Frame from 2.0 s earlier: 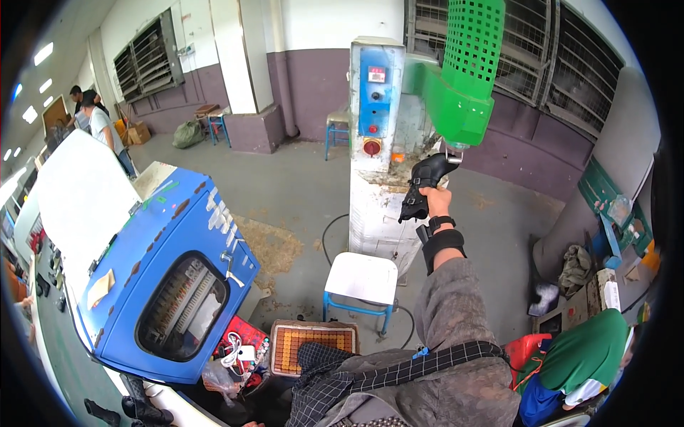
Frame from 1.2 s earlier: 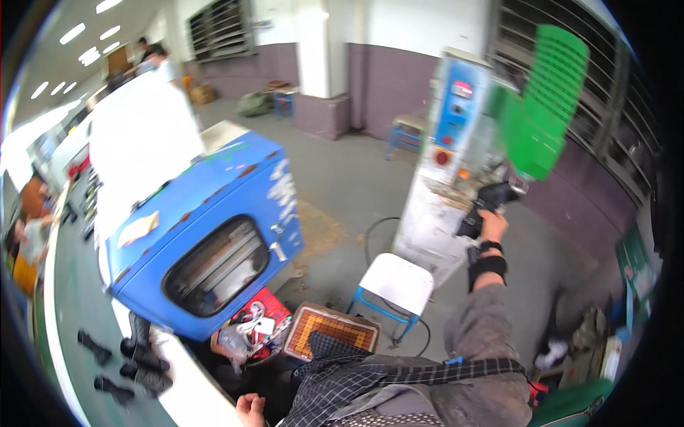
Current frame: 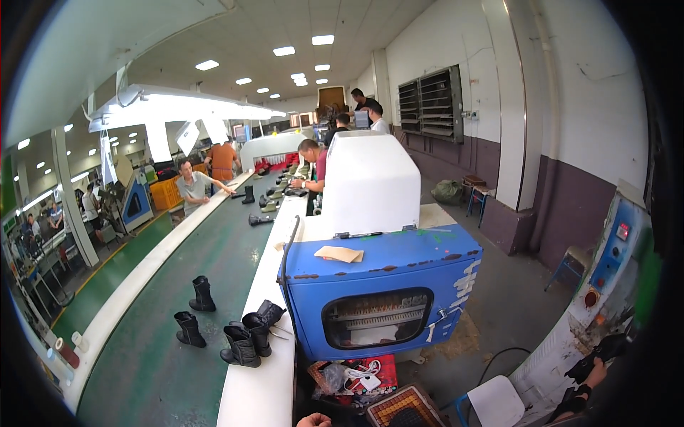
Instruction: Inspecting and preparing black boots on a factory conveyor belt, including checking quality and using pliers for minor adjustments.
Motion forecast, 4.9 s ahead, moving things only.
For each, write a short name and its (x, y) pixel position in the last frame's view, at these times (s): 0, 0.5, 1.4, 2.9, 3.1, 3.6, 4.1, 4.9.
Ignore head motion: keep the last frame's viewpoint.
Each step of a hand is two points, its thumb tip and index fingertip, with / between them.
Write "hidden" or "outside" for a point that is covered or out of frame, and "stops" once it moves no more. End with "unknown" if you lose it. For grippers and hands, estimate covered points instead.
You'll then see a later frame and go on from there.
black buckled boot: (598, 354) (597, 355) (596, 357) (274, 406) (261, 406) (251, 417) (249, 419) outside
metal lasting pliers: (279, 332) (279, 332) (279, 332) (279, 332) (280, 335) (283, 342) (286, 350) (209, 366)
left hand: (328, 423)/(330, 422) (329, 423)/(332, 423) (329, 424)/(332, 424) (269, 400)/(258, 391) (250, 400)/(239, 394) (233, 411)/(228, 410) (232, 413)/(226, 413) (266, 426)/outside
right hand: (599, 359)/(597, 360) (597, 360)/(596, 360) (595, 361)/(594, 362) (292, 348)/(289, 338) (287, 342)/(286, 331) (283, 343)/(282, 336) (297, 348)/(294, 355) (211, 381)/(214, 380)

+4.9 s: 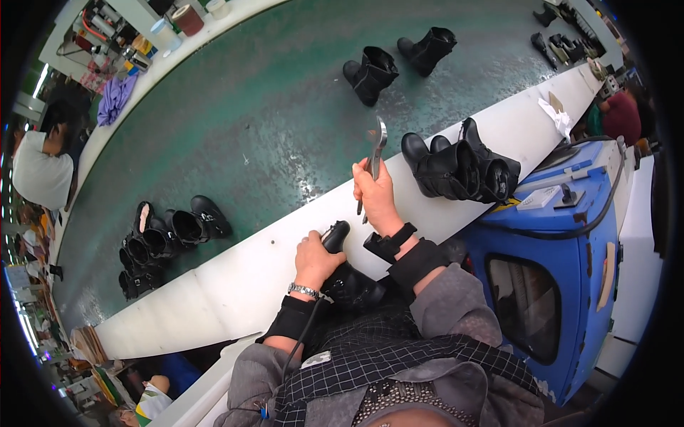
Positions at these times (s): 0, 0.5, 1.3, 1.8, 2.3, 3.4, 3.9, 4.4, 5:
black buckled boot: (344, 272) (344, 266) (348, 265) (351, 265) (353, 263) (359, 260) stops
metal lasting pliers: (375, 160) (352, 162) (335, 164) (328, 164) (341, 158) (345, 159) (348, 156) stops
right hand: (354, 168)/(358, 170) (337, 174)/(341, 178) (326, 184)/(330, 185) (321, 186)/(325, 187) (331, 176)/(335, 177) (335, 181)/(338, 180) (341, 172)/(342, 173) stops

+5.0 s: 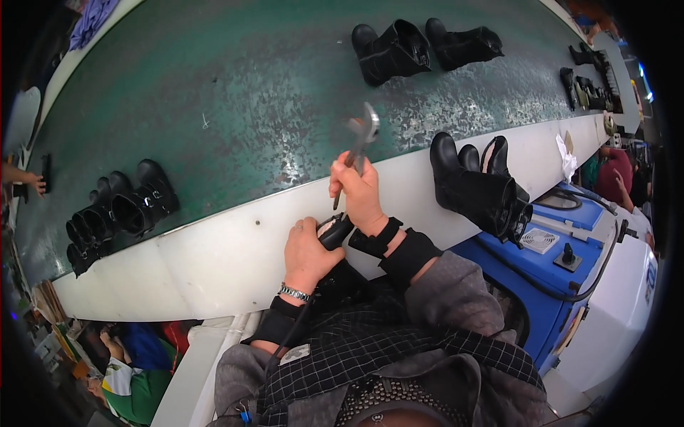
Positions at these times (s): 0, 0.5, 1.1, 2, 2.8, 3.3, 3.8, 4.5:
black buckled boot: (339, 265) (338, 261) (333, 294) (330, 321) (356, 311) (369, 307) (354, 312) (337, 321)
metal lasting pliers: (357, 147) (416, 205) (419, 214) stops
left hand: (336, 248)/(317, 232) (331, 239)/(316, 222) (348, 266)/(352, 253) (328, 311)/(328, 297) (344, 309)/(338, 294) (349, 312)/(346, 289) (339, 314)/(335, 294) (322, 320)/(324, 305)
right hand: (337, 168)/(339, 166) (416, 222)/(427, 209) (351, 303)/(349, 252) (351, 324)/(346, 286) (347, 293)/(355, 277) (356, 276)/(364, 277) (347, 291)/(357, 278) (342, 309)/(346, 283)

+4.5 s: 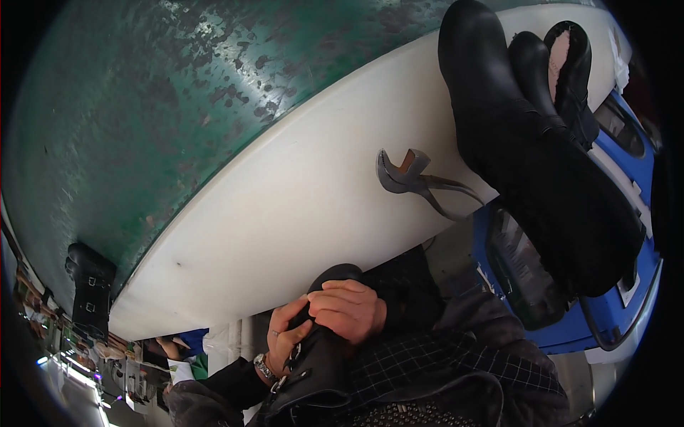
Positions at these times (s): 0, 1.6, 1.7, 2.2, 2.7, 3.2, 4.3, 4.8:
black buckled boot: (321, 347) (280, 327) (273, 322) (273, 310) (323, 326) (308, 345) (271, 296) (270, 288)
left hand: (310, 326)/(306, 312) (317, 324)/(316, 308) (319, 328)/(319, 315) (309, 341)/(311, 312) (315, 306)/(307, 291) (345, 349)/(338, 333) (327, 337)/(309, 307) (330, 323)/(313, 292)
right hand: (318, 348)/(318, 310) (306, 356)/(307, 310) (302, 354)/(304, 308) (298, 345)/(305, 297) (315, 319)/(322, 306) (331, 355)/(295, 305) (301, 314)/(291, 265) (298, 296)/(294, 250)

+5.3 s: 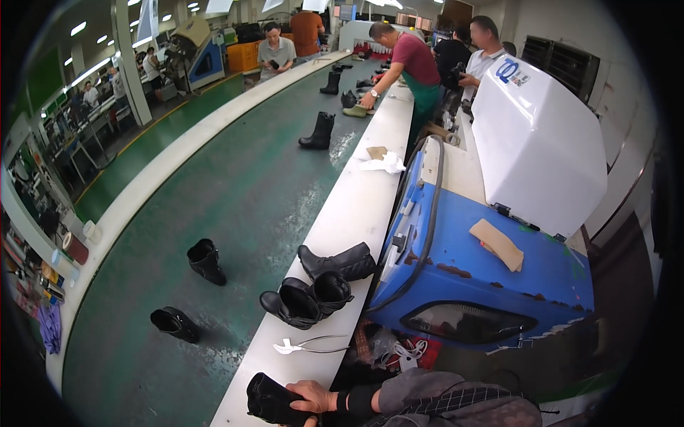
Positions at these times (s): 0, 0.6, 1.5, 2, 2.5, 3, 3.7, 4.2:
black buckled boot: (276, 401) (254, 374) (288, 391) (284, 402) (278, 408) (270, 416) (327, 389) (325, 389)
left hand: (312, 415)/(300, 407) (286, 390)/(271, 379) (224, 406)/(219, 385) (224, 425)/(214, 397) (217, 422)/(213, 395) (229, 426)/(209, 391) (303, 390)/(312, 388) (310, 391)/(321, 387)
right hand: (293, 404)/(288, 391) (263, 376)/(269, 366) (315, 410)/(276, 370) (327, 411)/(283, 373) (319, 418)/(279, 387) (300, 424)/(269, 388) (330, 412)/(319, 396) (321, 413)/(314, 394)

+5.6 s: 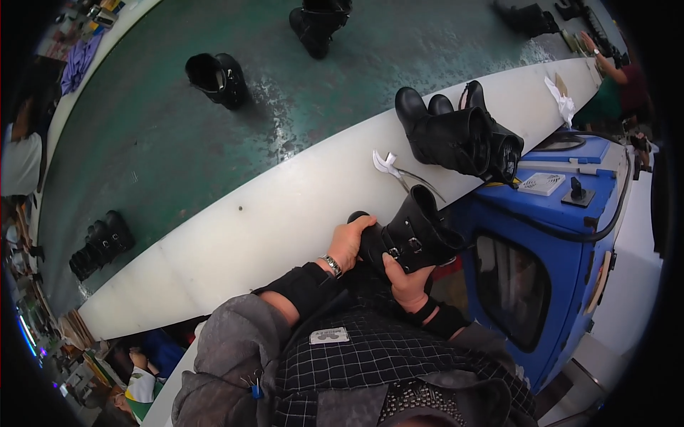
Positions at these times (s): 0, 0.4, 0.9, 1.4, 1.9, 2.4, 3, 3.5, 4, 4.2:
black buckled boot: (406, 237) (379, 225) (406, 205) (379, 224) (353, 213) (357, 229) (371, 260) (357, 257) (371, 228) (360, 232)
left hand: (371, 214)/(374, 227) (374, 216)/(388, 223) (372, 187)/(380, 203) (367, 216)/(333, 157) (324, 199)/(305, 150) (327, 227)/(283, 146) (263, 253)/(326, 194) (224, 243)/(287, 199) (267, 279)/(308, 211) (315, 304)/(343, 229)
right hand: (390, 254)/(404, 233) (372, 258)/(391, 229) (391, 231)/(397, 211) (369, 233)/(389, 197) (348, 238)/(365, 202) (353, 261)/(357, 250) (346, 248)/(350, 227) (373, 273)/(362, 239) (394, 246)/(370, 192) (386, 234)/(350, 199)

